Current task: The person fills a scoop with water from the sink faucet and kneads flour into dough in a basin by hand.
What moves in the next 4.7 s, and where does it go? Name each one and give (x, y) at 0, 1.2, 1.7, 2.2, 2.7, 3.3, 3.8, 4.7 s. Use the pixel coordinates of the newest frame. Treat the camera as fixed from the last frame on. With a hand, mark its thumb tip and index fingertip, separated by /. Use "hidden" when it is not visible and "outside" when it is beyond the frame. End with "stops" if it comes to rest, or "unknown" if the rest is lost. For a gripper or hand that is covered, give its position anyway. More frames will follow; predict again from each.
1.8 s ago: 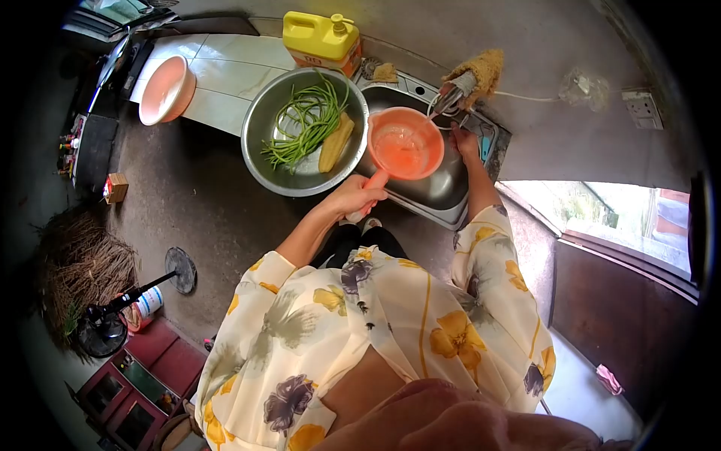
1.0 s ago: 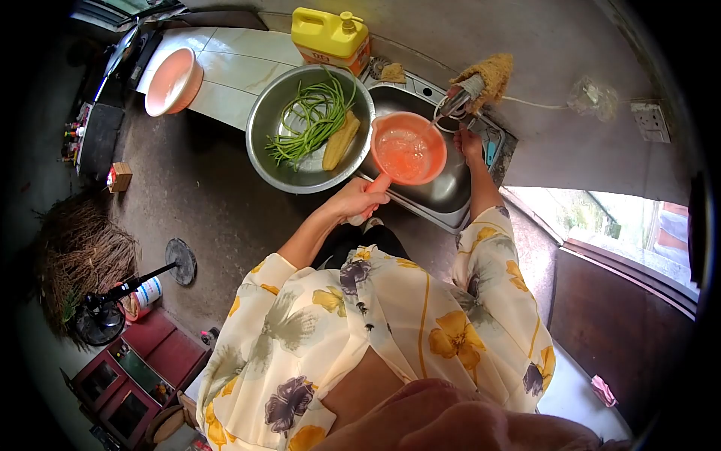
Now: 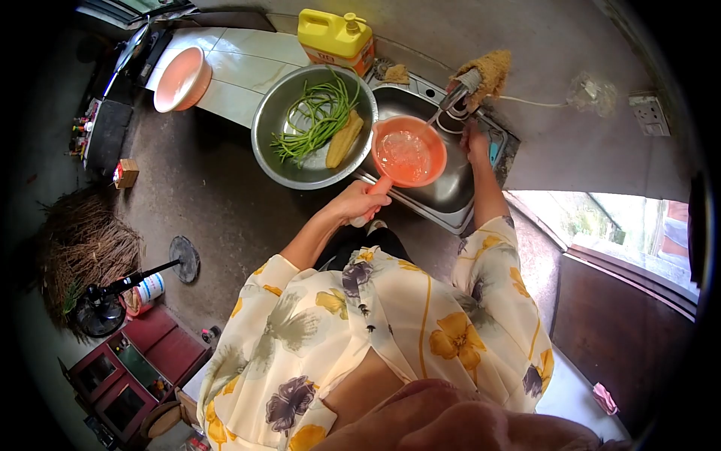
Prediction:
orange plastic water scoop: (407, 154) (223, 187) (138, 254) (115, 218) (114, 133) (131, 99) (133, 90) (148, 86)
left hand: (389, 201)/(379, 206) (225, 244)/(231, 246) (156, 276)/(162, 279) (129, 228)/(132, 228) (120, 151)/(123, 151) (133, 115)/(137, 116) (135, 107)/(138, 108) (147, 104)/(150, 106)
right hand: (468, 119)/(463, 131) (307, 199)/(304, 214) (164, 212)/(168, 218) (146, 156)/(148, 161) (183, 100)/(186, 98) (187, 93)/(188, 90) (182, 104)/(183, 104) (183, 109)/(182, 109)

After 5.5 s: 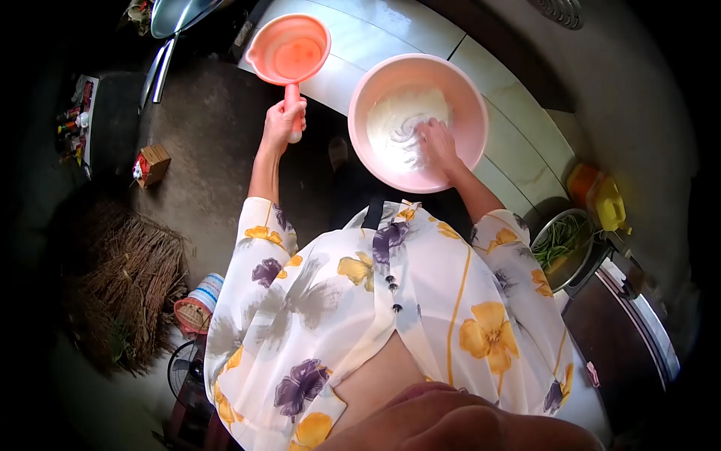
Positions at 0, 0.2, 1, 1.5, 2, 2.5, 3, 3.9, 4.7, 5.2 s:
left hand: (305, 102)/(306, 103) (307, 101)/(307, 103) (364, 128)/(354, 121) (363, 126)/(356, 121) (360, 126)/(355, 117) (363, 127)/(358, 120) (363, 123)/(358, 113) (366, 120)/(360, 112) stops
right hand: (415, 140)/(409, 133) (401, 148)/(394, 143) (405, 133)/(399, 127) (428, 131)/(424, 121) (390, 152)/(382, 142) (386, 127)/(386, 106) (401, 151)/(398, 145) (413, 156)/(408, 148) (400, 127)/(392, 119) (404, 138)/(399, 123)

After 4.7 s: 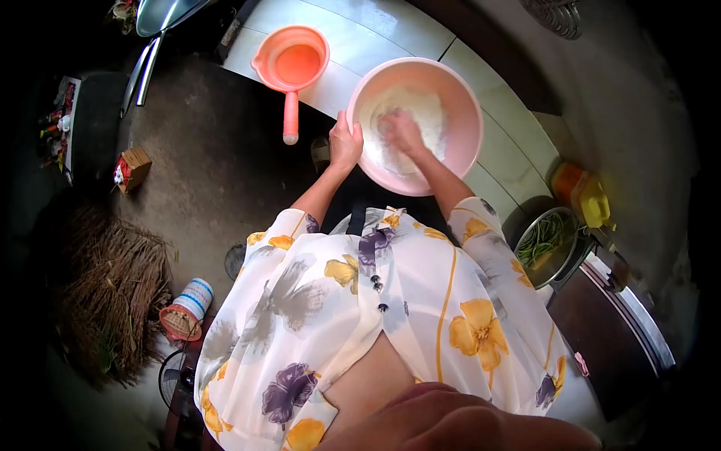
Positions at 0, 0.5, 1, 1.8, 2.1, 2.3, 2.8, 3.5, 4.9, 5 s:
orange plastic water scoop: (292, 63) (292, 63) (292, 63) (301, 61) (351, 96) (371, 115) (374, 121) (352, 113) (343, 116) (346, 115)
left hand: (357, 123)/(351, 115) (358, 121)/(351, 114) (345, 114)/(318, 100) (287, 127)/(283, 126) (310, 166)/(303, 156) (327, 180)/(317, 167) (333, 187)/(323, 175) (320, 182)/(313, 175) stops
right hand: (389, 130)/(381, 122) (392, 141)/(388, 126) (413, 114)/(413, 103) (406, 142)/(400, 135) (403, 149)/(398, 147) (397, 156)/(391, 152) (399, 165)/(392, 160) (401, 132)/(397, 127) (384, 127)/(376, 120) (385, 150)/(378, 146)

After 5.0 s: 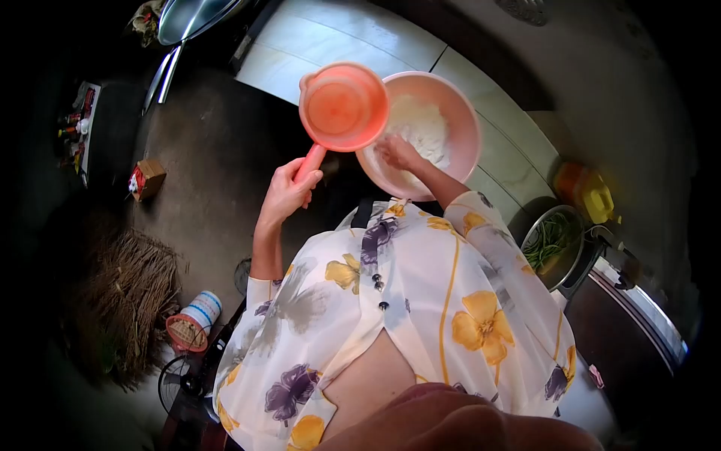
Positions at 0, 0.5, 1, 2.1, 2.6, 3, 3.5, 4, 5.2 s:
orange plastic water scoop: (342, 110) (367, 112) (370, 128) (380, 127) (363, 105) (357, 91) (371, 110) (392, 140) (286, 55)
left hand: (321, 173)/(318, 170) (334, 173)/(332, 166) (326, 179)/(318, 163) (332, 174)/(326, 154) (327, 164)/(322, 157) (331, 152)/(330, 149) (329, 170)/(325, 158) (344, 188)/(338, 166) (282, 91)/(287, 97)
right hand: (386, 154)/(379, 151) (409, 145)/(400, 136) (400, 164)/(395, 161) (407, 172)/(405, 173) (408, 161)/(405, 164) (413, 155)/(408, 151) (406, 176)/(402, 178) (434, 165)/(431, 161) (429, 140)/(421, 131)

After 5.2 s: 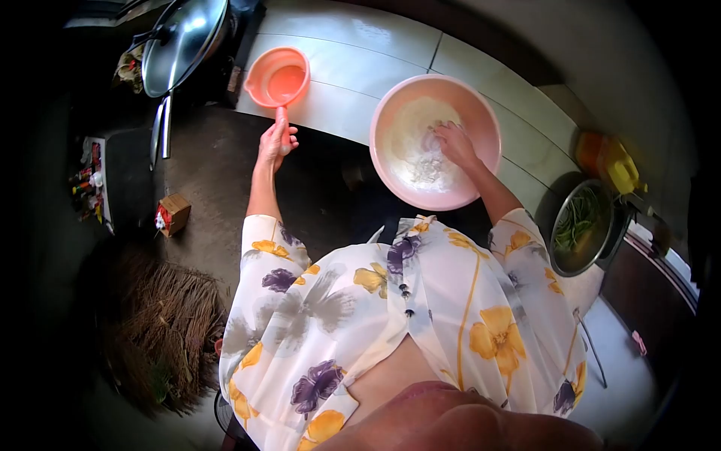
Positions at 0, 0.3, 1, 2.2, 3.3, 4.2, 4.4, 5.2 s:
pink plastic basin of flour: (435, 142) (435, 142) (441, 149) (442, 145) (439, 140) (439, 139) (438, 132) (431, 120)
left hand: (284, 119)/(291, 122) (346, 136)/(330, 127) (389, 139)/(382, 134) (389, 137)/(383, 133) (384, 133)/(378, 128) (384, 128)/(379, 122) (382, 124)/(377, 121) (295, 116)/(292, 122)
right hand: (443, 138)/(434, 130) (408, 126)/(402, 115) (406, 130)/(404, 123) (429, 124)/(428, 116) (421, 180)/(417, 173) (430, 173)/(424, 168) (403, 155)/(399, 146) (418, 148)/(410, 141)

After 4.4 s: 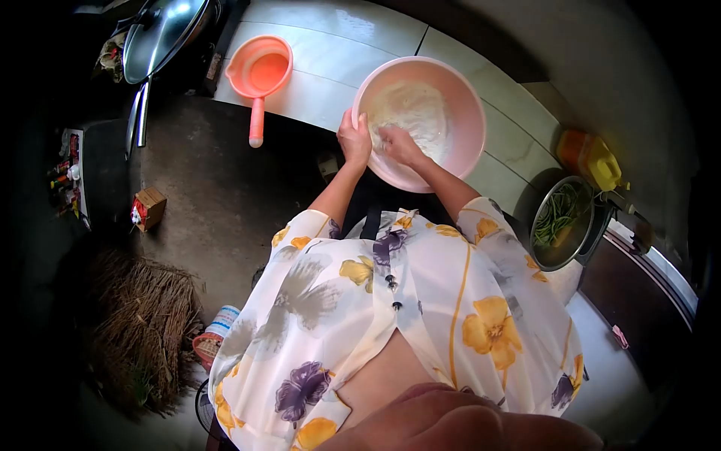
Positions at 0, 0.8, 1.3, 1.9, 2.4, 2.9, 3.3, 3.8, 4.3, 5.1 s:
orange plastic water scoop: (260, 72) (262, 70) (289, 74) (350, 106) (347, 108) (345, 104) (354, 114) (307, 80) (258, 72) (257, 68)
pink plastic basin of flour: (419, 124) (413, 112) (413, 112) (413, 112) (413, 112) (413, 112) (413, 112) (413, 112) (413, 112) (407, 113)
left hand: (363, 114)/(357, 111) (274, 105)/(271, 111) (262, 124)/(258, 132) (301, 152)/(289, 143) (302, 157)/(290, 139) (298, 155)/(288, 137) (304, 160)/(296, 143) (287, 133)/(286, 141) (266, 111)/(264, 115) (345, 95)/(337, 84)
right hand: (383, 146)/(379, 137) (398, 139)/(390, 132) (403, 146)/(399, 146) (414, 153)/(410, 153) (417, 154)/(412, 152) (418, 153)/(413, 151) (416, 150)/(414, 152) (415, 155)/(410, 153) (379, 108)/(370, 98) (373, 132)/(370, 128)

